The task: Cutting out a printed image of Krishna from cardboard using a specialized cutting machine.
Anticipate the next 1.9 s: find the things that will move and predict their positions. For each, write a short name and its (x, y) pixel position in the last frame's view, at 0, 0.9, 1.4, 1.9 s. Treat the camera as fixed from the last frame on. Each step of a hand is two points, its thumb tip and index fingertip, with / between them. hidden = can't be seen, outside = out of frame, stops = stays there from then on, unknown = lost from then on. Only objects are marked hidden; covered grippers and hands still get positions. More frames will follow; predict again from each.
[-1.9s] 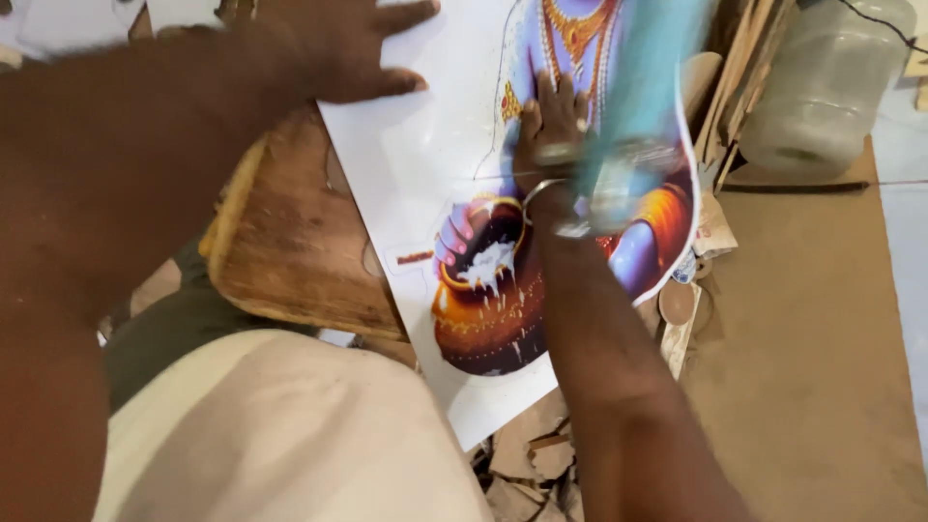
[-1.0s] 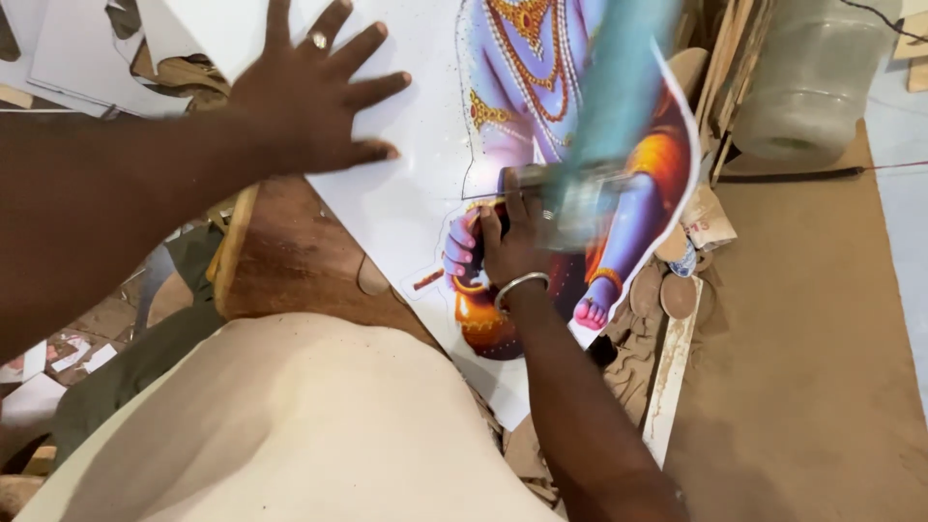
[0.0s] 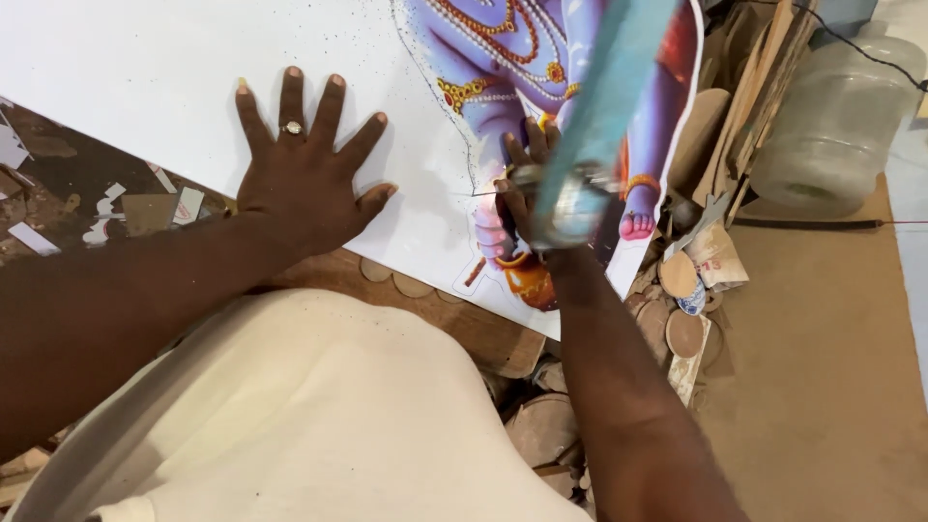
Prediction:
printed Krishna cardboard cutout: (522, 73) (505, 63) (507, 94) (515, 125)
large white cardboard offcut: (261, 94) (208, 67) (224, 74) (312, 101)
left hand: (386, 188)/(378, 115) (381, 176)/(370, 107) stops
right hand: (500, 185)/(506, 137) (598, 164)/(542, 109) (574, 189)/(539, 129) (510, 209)/(515, 164)

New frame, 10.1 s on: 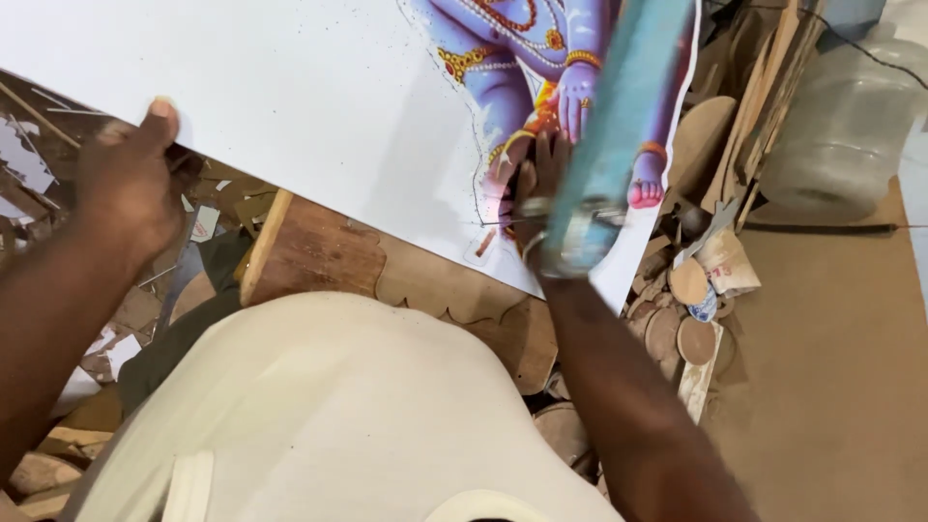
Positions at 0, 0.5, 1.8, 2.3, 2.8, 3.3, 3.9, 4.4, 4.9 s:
printed Krishna cardboard cutout: (529, 65) (534, 55) (553, 74) (542, 80) (547, 80) (546, 70) (547, 66) (542, 59) (538, 62)
large white cardboard offcut: (276, 94) (271, 112) (394, 150) (386, 157) (387, 153) (378, 150) stops
left hand: (165, 102)/(163, 130) (167, 158)/(177, 186) (374, 219)/(388, 126) (379, 218)/(392, 129) (382, 209)/(396, 124) (382, 203)/(395, 123) (386, 204)/(396, 121) stops
right hand: (514, 195)/(532, 152) (517, 203)/(534, 159) (517, 198)/(538, 154) (516, 195)/(535, 155) (517, 191)/(540, 150) (520, 183)/(543, 144) (523, 179)/(547, 139) stops

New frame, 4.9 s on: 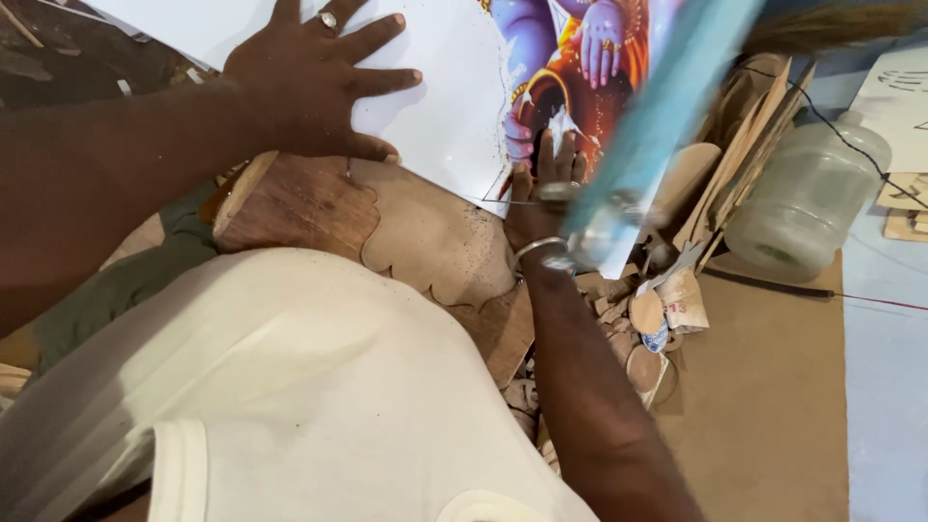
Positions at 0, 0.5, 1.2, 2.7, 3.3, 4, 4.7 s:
printed Krishna cardboard cutout: (566, 51) (567, 42) outside outside outside outside outside
large white cardboard offcut: (377, 101) (373, 95) outside outside stops
left hand: (385, 158)/(410, 73) (386, 154)/(414, 75) (360, 134)/(407, 39) outside (394, 71)/(403, 15) (456, 120)/(440, 1) (455, 115)/outside
right hand: (521, 164)/(549, 131) (519, 164)/(547, 126) (513, 165)/(541, 125) (488, 181)/(521, 149) (484, 178)/(513, 147) (519, 179)/(546, 157) (592, 236)/(582, 259)

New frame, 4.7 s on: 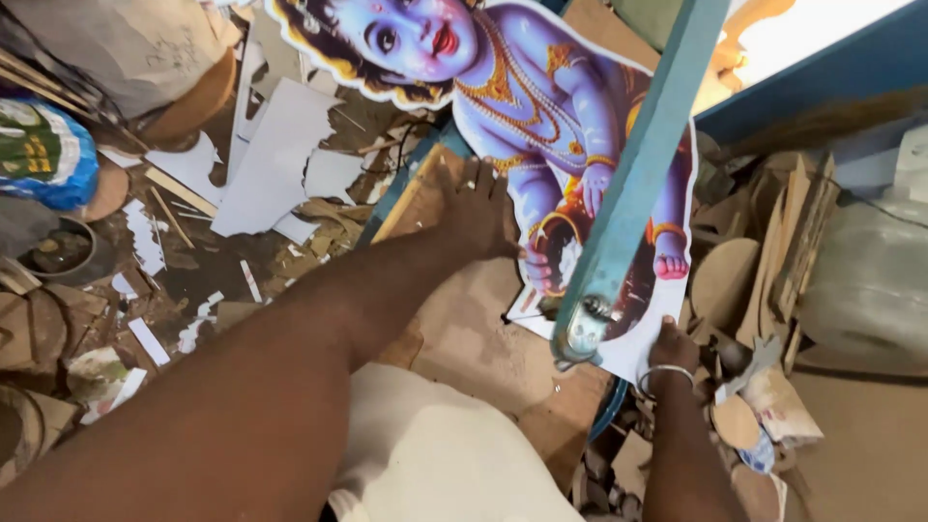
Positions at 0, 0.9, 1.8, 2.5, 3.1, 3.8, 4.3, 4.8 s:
printed Krishna cardboard cutout: (558, 145) (579, 169) (588, 236) (600, 280) (600, 267) (604, 265) stops
left hand: (522, 257)/(499, 173) (393, 295)/(391, 273) (509, 431)/(546, 415) (503, 419)/(529, 399) (510, 402)/(529, 385) (514, 394)/(532, 377) (510, 394)/(533, 371) (509, 392)/(534, 366)
right hand: (666, 315)/(663, 338) (652, 377)/(636, 392) (603, 454)/(587, 458) (603, 473)/(580, 462) (651, 412)/(634, 418) (662, 404)/(650, 401) (657, 398)/(644, 398) (656, 398)/(639, 400)

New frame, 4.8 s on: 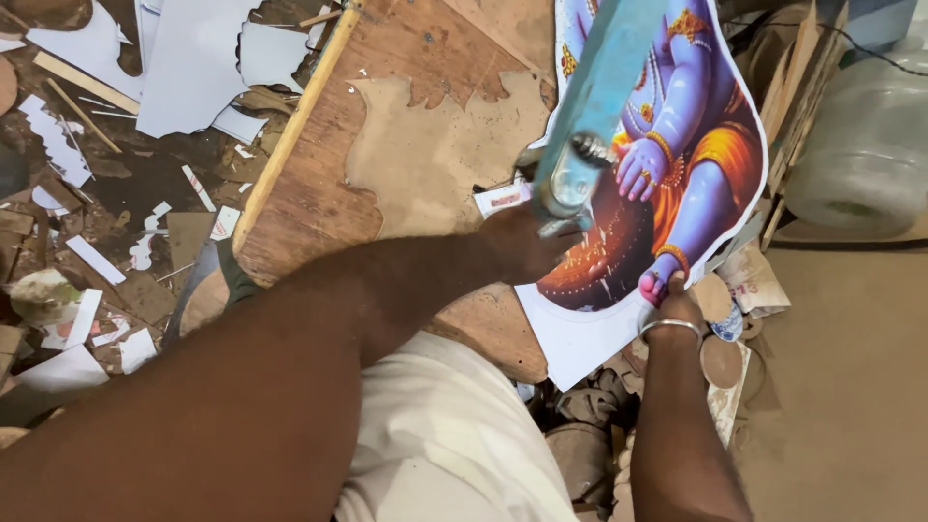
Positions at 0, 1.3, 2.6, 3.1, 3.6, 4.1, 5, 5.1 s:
printed Krishna cardboard cutout: (641, 123) (644, 128) (663, 176) (660, 197) (655, 206) (657, 214) (658, 235) (657, 243)
left hand: (562, 260)/(583, 234) (565, 241)/(587, 223) (546, 230)/(574, 223) (546, 229)/(567, 225) (548, 230)/(565, 226) (550, 232)/(564, 230) (547, 242)/(561, 231) (546, 243)/(557, 236)
right hand: (683, 269)/(666, 272) (685, 274)/(666, 276) (654, 342)/(632, 343) (634, 354)/(618, 354) (625, 362)/(610, 363) (620, 375)/(600, 368) (611, 398)/(592, 390) (604, 399)/(588, 394)

